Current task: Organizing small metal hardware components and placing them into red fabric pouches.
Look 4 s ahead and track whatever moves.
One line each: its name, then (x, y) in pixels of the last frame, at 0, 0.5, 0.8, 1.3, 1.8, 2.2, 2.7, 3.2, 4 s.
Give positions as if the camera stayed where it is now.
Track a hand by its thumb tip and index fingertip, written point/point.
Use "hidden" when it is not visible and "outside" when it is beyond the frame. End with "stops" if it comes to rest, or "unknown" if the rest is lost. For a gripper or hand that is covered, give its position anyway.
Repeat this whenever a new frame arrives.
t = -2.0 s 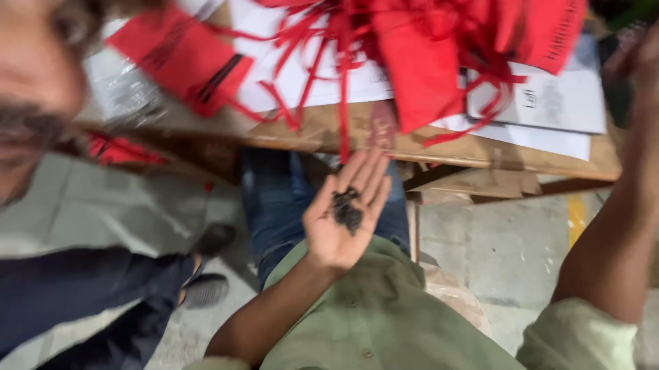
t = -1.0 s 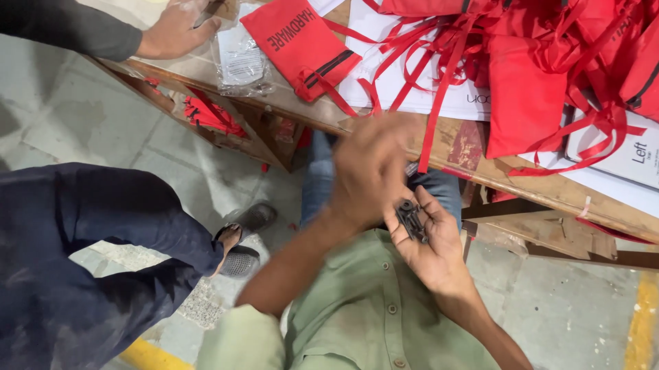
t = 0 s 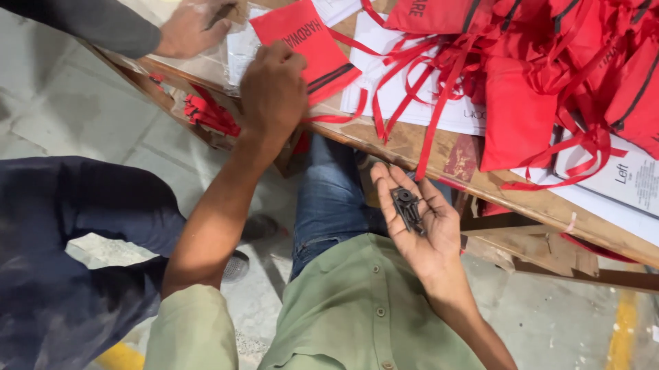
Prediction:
handful of black screws and washers: (408, 210) (403, 211) (405, 211) (382, 174) (395, 169) (386, 183) (373, 216) hidden hidden
red HARDWARE zip pouch: (309, 49) (312, 32) (307, 31) (319, 86) (332, 106) (324, 126) (345, 171) (360, 187) (349, 200)
left hand: (302, 77)/(302, 71) (294, 46)/(300, 46) (286, 43)/(298, 25) (328, 125)/(343, 106) (379, 171)/(396, 139) (373, 184)/(389, 155) (366, 214)/(379, 191) (360, 216)/(373, 191) (332, 201)/(340, 177)
right hand: (425, 178)/(393, 168) (421, 179)/(389, 170) (422, 179)/(389, 170) (398, 140)/(362, 131) (406, 141)/(387, 135) (395, 145)/(376, 144) (396, 177)/(363, 183) (402, 175)/(362, 182) (260, 61)/(267, 11)

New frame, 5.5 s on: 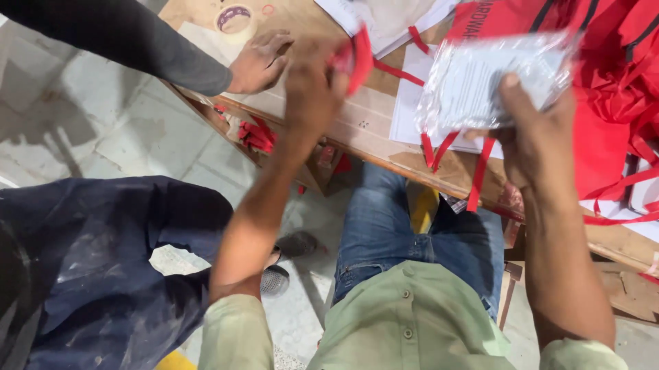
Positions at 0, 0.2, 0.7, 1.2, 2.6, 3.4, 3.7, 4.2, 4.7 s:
red HARDWARE zip pouch: (352, 60) (341, 101) (353, 105) (345, 104) (334, 97) (334, 107) (336, 110) (337, 112) (340, 117)
clear plastic packets with printed leaflets: (494, 84) (455, 115) (439, 162) (442, 135) (389, 112) (379, 123) hidden hidden hidden
left hand: (333, 67)/(341, 38) (371, 119)/(380, 90) (420, 158)/(417, 139) (374, 124)/(370, 117) (376, 112)/(383, 92) (367, 131)/(373, 96) (365, 171)/(357, 137) (371, 174)/(347, 143) (360, 166)/(351, 145)
right hand: (508, 75)/(516, 54) (479, 112)/(468, 101) (453, 162)/(441, 151) (450, 133)/(445, 121) (382, 121)/(377, 116) (382, 117)/(387, 109) (371, 163)/(362, 145) (369, 160)/(365, 145) (390, 109)/(396, 106)

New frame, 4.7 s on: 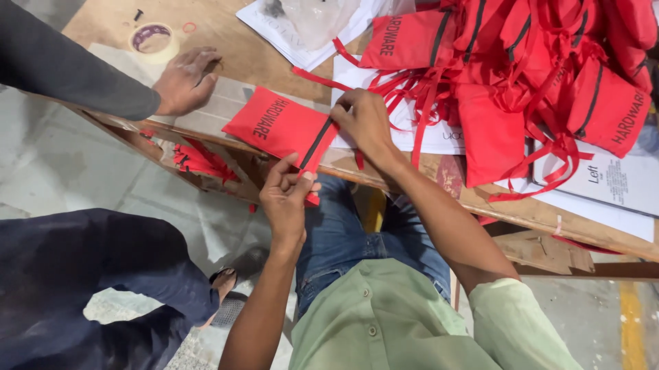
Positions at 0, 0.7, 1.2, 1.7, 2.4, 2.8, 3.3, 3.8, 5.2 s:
red HARDWARE zip pouch: (283, 127) (357, 55) (400, 58) (375, 35) stops
translucent white plastic bag: hidden hidden hidden hidden outside outside outside (520, 311) (579, 306)
left hand: (310, 173)/(298, 154) (324, 158)/(331, 136) (389, 191)/(393, 182) (397, 234)/(399, 210) (410, 246)/(414, 225) (462, 249)/(464, 233) (484, 248)/(487, 230) (519, 321)/(539, 285) (630, 302)/(635, 298)
right hand: (331, 116)/(336, 113) (400, 40)/(378, 22) (426, 25)/(424, 23) unknown

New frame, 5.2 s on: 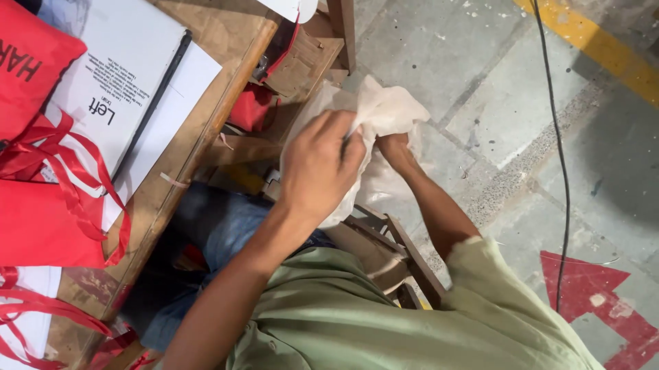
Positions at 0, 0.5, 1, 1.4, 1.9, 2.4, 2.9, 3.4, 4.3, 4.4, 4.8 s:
translucent white plastic bag: (371, 134) (365, 140) (359, 113) (351, 113) (345, 123) outside stops
red HARDWARE zip pouch: hidden (532, 91) (492, 83) (485, 85) (458, 92) (270, 303) outside outside outside outside outside
left hand: (357, 131)/(355, 119) (374, 102)/(372, 85) (352, 84)/(348, 71) (352, 76)/(351, 58) (373, 140)/(350, 89) (275, 342)/(235, 308) outside outside outside outside outside
right hand: (385, 137)/(384, 129) (560, 124)/(572, 84) (531, 100)/(536, 55) (522, 93)/(528, 59) (494, 104)/(504, 74) (291, 293)/(252, 254) outside outside outside outside outside

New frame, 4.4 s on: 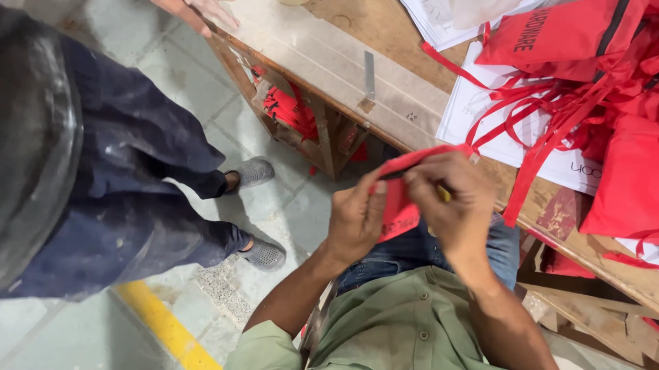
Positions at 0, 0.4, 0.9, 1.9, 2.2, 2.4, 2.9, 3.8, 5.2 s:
red HARDWARE zip pouch: (404, 195) (392, 203) (397, 200) (393, 221) (398, 219) (401, 216) (409, 214) (429, 179) (412, 99)
left hand: (381, 185)/(385, 167) (364, 179)/(368, 169) (414, 222)/(351, 168) (412, 231)/(374, 192) (413, 227)/(386, 188) (405, 221)/(386, 187) (418, 231)/(392, 175) (425, 206)/(419, 147) (375, 114)/(399, 44)
right hand: (419, 175)/(422, 175) (415, 190)/(427, 157) (434, 186)/(426, 183) (413, 241)/(412, 215) (417, 248)/(418, 209) (419, 240)/(414, 209) (428, 237)/(428, 202) (446, 190)/(440, 195) (421, 93)/(414, 86)

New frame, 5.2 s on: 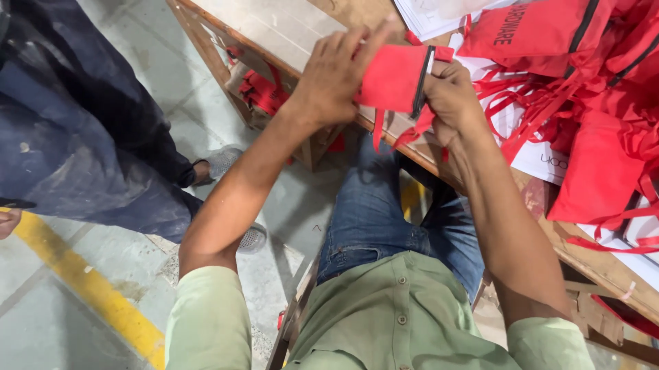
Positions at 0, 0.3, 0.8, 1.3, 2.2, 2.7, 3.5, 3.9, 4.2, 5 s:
red HARDWARE zip pouch: (396, 79) (380, 52) (372, 61) (364, 57) (361, 62) (367, 52) (368, 72) (373, 59) stops
clear packet with white paper and small hardware: hidden hidden hidden (420, 67) (416, 74) (408, 75) (458, 93) (409, 151) (413, 171) (401, 194)
clear packet with white leaflet: hidden hidden hidden hidden hidden hidden (483, 92) (440, 161) (455, 180) (483, 163)
left hand: (360, 95)/(387, 21) (331, 67)/(324, 30) (325, 52)/(327, 51) (317, 48)/(318, 46) (394, 118)/(395, 106) (383, 116)/(384, 108) (367, 109)/(375, 43) (438, 158)/(412, 105) (429, 176)/(412, 126) (394, 177)/(401, 154)
right hand: (405, 76)/(399, 68) (406, 58)/(401, 52) (410, 65)/(408, 62) (428, 68)/(428, 75) (417, 68)/(421, 79) (423, 62)/(426, 75) (484, 100)/(482, 90) (455, 178)/(442, 180) (441, 199)/(453, 175) (469, 194)/(478, 181)

